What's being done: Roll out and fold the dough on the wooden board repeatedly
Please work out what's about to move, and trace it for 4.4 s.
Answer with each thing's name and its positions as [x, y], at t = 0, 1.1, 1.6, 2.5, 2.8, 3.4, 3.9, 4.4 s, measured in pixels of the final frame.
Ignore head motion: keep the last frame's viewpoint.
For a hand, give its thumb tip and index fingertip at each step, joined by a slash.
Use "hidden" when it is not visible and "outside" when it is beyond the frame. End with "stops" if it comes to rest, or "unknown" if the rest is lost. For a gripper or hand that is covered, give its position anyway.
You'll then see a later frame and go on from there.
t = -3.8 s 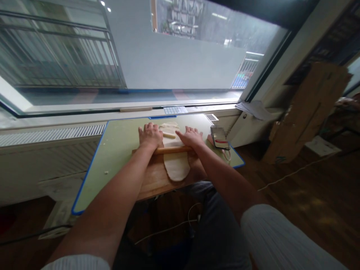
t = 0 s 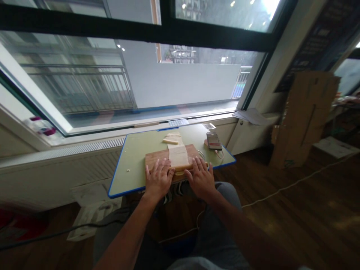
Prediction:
wooden rolling pin: [179, 169] [178, 164] [178, 171] [176, 155] [178, 159] [175, 154] [176, 156] [168, 164]
left hand: [173, 169]/[171, 160] [173, 157]/[173, 154] [170, 172]/[173, 167] [175, 145]/[172, 142] [176, 153]/[174, 149] [172, 148]/[171, 145] [173, 154]/[173, 150] [164, 167]/[163, 163]
right hand: [186, 170]/[191, 159] [184, 162]/[192, 153] [191, 177]/[192, 169] [183, 142]/[188, 139] [185, 148]/[191, 143] [181, 142]/[187, 139] [182, 147]/[188, 142] [178, 156]/[181, 150]

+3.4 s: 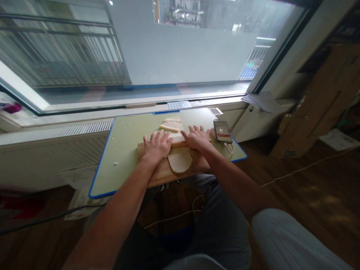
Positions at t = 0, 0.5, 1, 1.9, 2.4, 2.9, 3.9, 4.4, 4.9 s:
wooden rolling pin: [174, 145] [175, 147] [166, 158] [168, 155] [174, 160] [172, 146] [173, 166] [173, 162] [172, 170]
left hand: [171, 138]/[169, 133] [172, 145]/[171, 140] [160, 162]/[160, 156] [165, 158]/[164, 150] [169, 158]/[170, 149] [174, 131]/[171, 126] [160, 172]/[163, 164] [169, 166]/[168, 161] [160, 165]/[161, 158]
right hand: [182, 131]/[189, 127] [183, 137]/[190, 131] [178, 148]/[182, 140] [175, 149]/[183, 139] [185, 159]/[190, 148] [183, 134]/[191, 128] [206, 144]/[195, 136] [182, 148]/[185, 139] [186, 159]/[190, 148]

